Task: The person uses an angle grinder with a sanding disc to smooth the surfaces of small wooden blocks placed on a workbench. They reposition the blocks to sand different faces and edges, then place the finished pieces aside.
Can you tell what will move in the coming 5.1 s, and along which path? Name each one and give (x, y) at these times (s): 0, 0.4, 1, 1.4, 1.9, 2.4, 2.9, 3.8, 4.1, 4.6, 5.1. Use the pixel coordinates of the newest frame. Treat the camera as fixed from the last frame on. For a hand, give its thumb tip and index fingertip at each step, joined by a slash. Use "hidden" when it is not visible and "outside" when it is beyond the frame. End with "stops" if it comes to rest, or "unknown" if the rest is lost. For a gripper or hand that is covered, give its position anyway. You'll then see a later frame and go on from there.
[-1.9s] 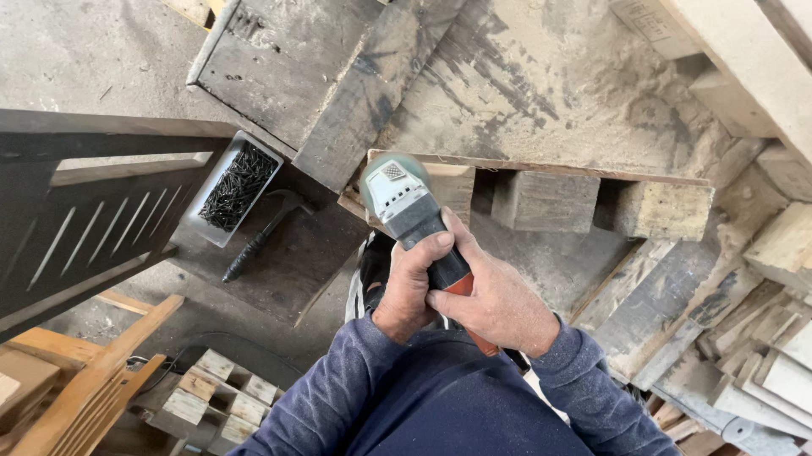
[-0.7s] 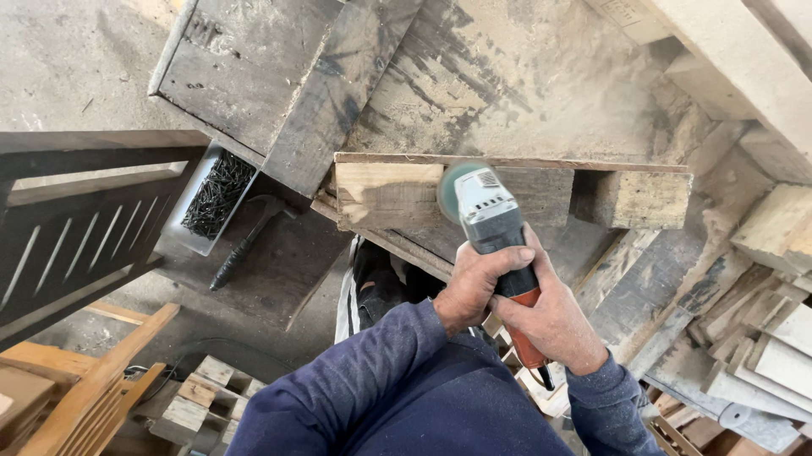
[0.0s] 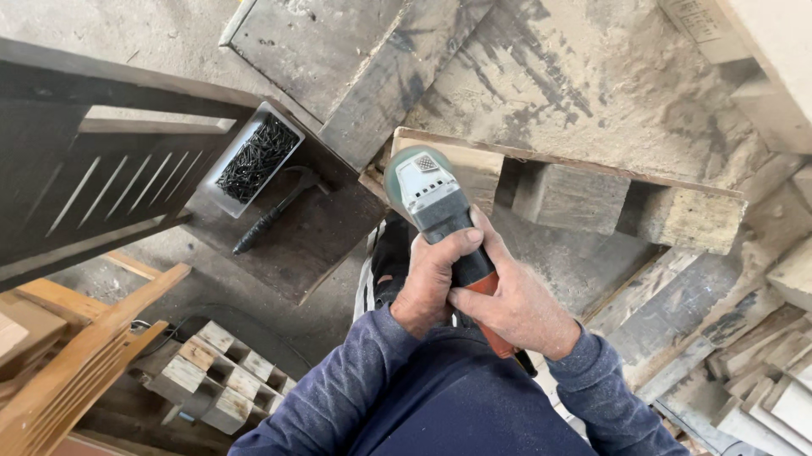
grey and orange angle grinder: (450, 233) (452, 279) (450, 236) (446, 237) (453, 246) (466, 276) (479, 249) (456, 259) (447, 272) (498, 290) (538, 285)
left hand: (471, 236)/(474, 225) (474, 281)/(476, 261) (470, 244)/(472, 230) (469, 247)/(472, 234) (472, 253)/(474, 236) (490, 272)/(492, 252) (505, 265)/(505, 248) (479, 269)/(482, 255) (472, 283)/(473, 265) (522, 300)/(520, 279) (565, 307)/(562, 284)
right hand: (458, 299)/(480, 211) (458, 337)/(474, 243) (459, 302)/(484, 212) (459, 306)/(476, 213) (463, 313)/(480, 225) (469, 330)/(485, 235) (482, 320)/(504, 231) (466, 326)/(486, 235) (463, 340)/(475, 248) (500, 347)/(527, 262) (530, 346)/(555, 281)

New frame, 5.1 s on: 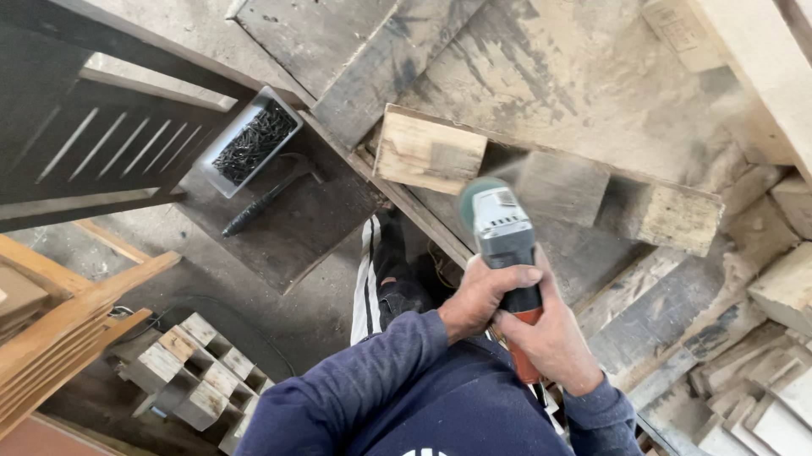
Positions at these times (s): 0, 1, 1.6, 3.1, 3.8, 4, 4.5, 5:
grey and orange angle grinder: (510, 258) (412, 230) (410, 234) (468, 209) (489, 233) (499, 224) (501, 247) (503, 233)
left hand: (533, 276)/(533, 258) (433, 237)/(438, 224) (433, 236)/(438, 222) (491, 222)/(496, 215) (513, 245)/(512, 233) (524, 239)/(525, 229) (530, 245)/(530, 230) (529, 247)/(527, 234)
right hand: (499, 319)/(529, 260) (419, 298)/(435, 223) (411, 293)/(427, 205) (463, 274)/(489, 202) (482, 295)/(512, 216) (489, 284)/(514, 224) (496, 297)/(525, 219) (496, 295)/(524, 222)

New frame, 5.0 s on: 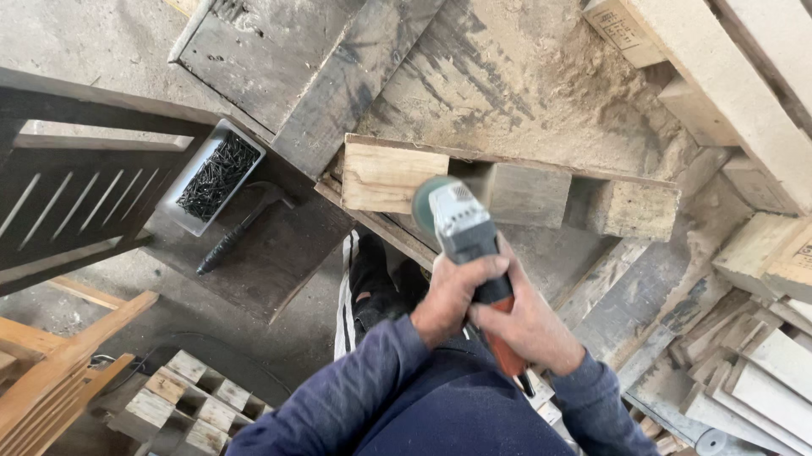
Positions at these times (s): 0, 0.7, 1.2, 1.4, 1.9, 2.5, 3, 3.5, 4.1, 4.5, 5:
grey and orange angle grinder: (475, 253) (477, 258) (487, 249) (492, 250) (476, 276) (454, 279) (493, 267) (437, 262) (490, 264) (452, 252) (436, 266)
left hand: (500, 267)/(498, 251) (499, 264)/(501, 248) (509, 256)/(506, 240) (515, 258)/(512, 242) (499, 285)/(497, 265) (475, 289)/(473, 271) (516, 280)/(514, 264) (461, 269)/(465, 257) (515, 270)/(514, 253) (477, 262)/(477, 249) (460, 274)/(461, 258)
right hand: (474, 315)/(494, 237) (473, 314)/(489, 232) (485, 301)/(506, 223) (489, 303)/(512, 225) (481, 330)/(500, 247) (461, 337)/(476, 254) (491, 324)/(516, 250) (451, 327)/(467, 242) (492, 318)/(516, 239) (460, 316)/(478, 229) (449, 326)/(461, 241)

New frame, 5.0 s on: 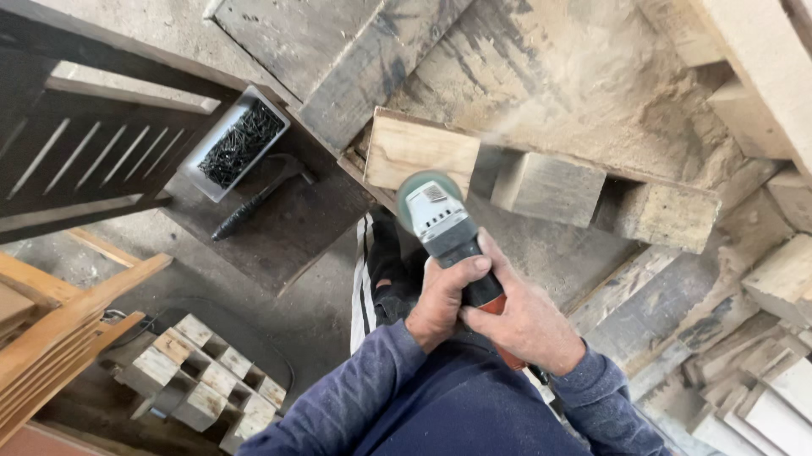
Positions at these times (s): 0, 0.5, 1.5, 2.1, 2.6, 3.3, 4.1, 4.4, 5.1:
grey and orange angle grinder: (458, 251) (496, 242) (515, 218) (488, 241) (505, 223) (468, 256) (501, 267) (498, 269) (463, 267)
left hand: (482, 261)/(484, 245) (520, 259)/(521, 242) (539, 229)/(540, 221) (513, 250)/(510, 235) (527, 236)/(527, 221) (491, 262)/(493, 244) (527, 274)/(526, 253) (520, 279)/(518, 259) (484, 275)/(484, 257)
right hand: (465, 314)/(486, 227) (486, 309)/(530, 224) (501, 279)/(550, 202) (483, 303)/(512, 218) (493, 285)/(535, 204) (462, 315)/(493, 224) (491, 322)/(527, 238) (493, 331)/(519, 247) (470, 328)/(490, 243)

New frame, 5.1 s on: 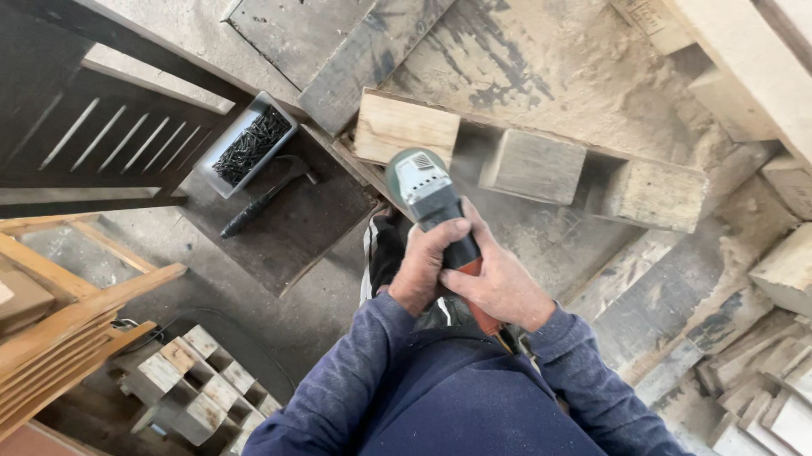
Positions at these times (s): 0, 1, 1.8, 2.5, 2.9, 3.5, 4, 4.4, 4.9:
grey and orange angle grinder: (441, 220) (542, 212) (553, 197) (557, 186) (606, 199) (625, 203) (593, 208) (615, 206) (583, 197)
left hand: (460, 225)/(464, 215) (563, 220)/(559, 221) (576, 208)/(571, 207) (580, 190)/(580, 189) (632, 206)/(627, 202) (651, 213)/(643, 208) (616, 216)/(613, 214) (638, 217)/(635, 216) (608, 204)/(603, 201)
right hand: (447, 278)/(469, 200) (539, 271)/(570, 207) (540, 248)/(580, 188) (558, 242)/(591, 170) (598, 251)/(641, 185) (611, 252)/(658, 191) (586, 262)/(627, 197) (601, 256)/(655, 196) (574, 252)/(617, 185)

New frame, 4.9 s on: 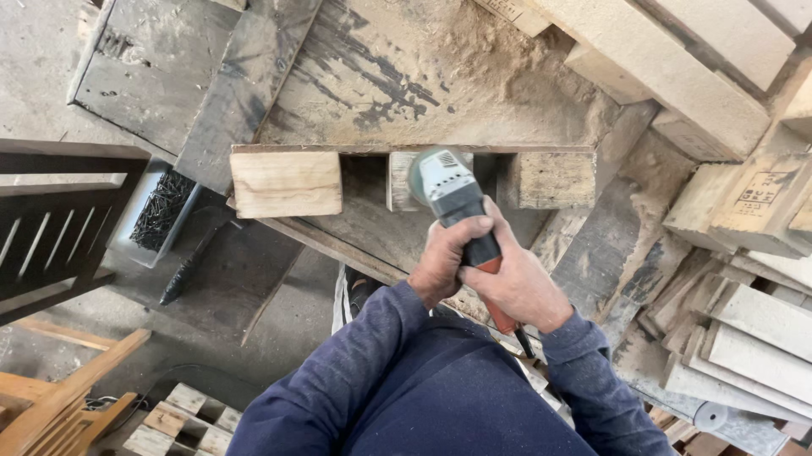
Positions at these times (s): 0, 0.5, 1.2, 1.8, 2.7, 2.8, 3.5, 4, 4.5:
grey and orange angle grinder: (463, 217) (493, 214) (460, 231) (442, 268) (494, 263) (495, 262) (424, 225) (431, 260) (475, 255)
left hand: (483, 223)/(486, 213) (513, 222)/(514, 214) (480, 234)/(484, 226) (461, 276)/(462, 262) (513, 276)/(514, 266) (514, 276)/(517, 263) (445, 232)/(452, 227) (452, 267)/(454, 254) (496, 263)/(498, 253)
right hand: (464, 275)/(493, 196) (488, 269)/(525, 195) (459, 287)/(489, 210) (444, 326)/(468, 246) (484, 315)/(522, 249) (483, 315)/(523, 248) (421, 289)/(453, 210) (433, 319)/(460, 240) (466, 307)/(503, 237)

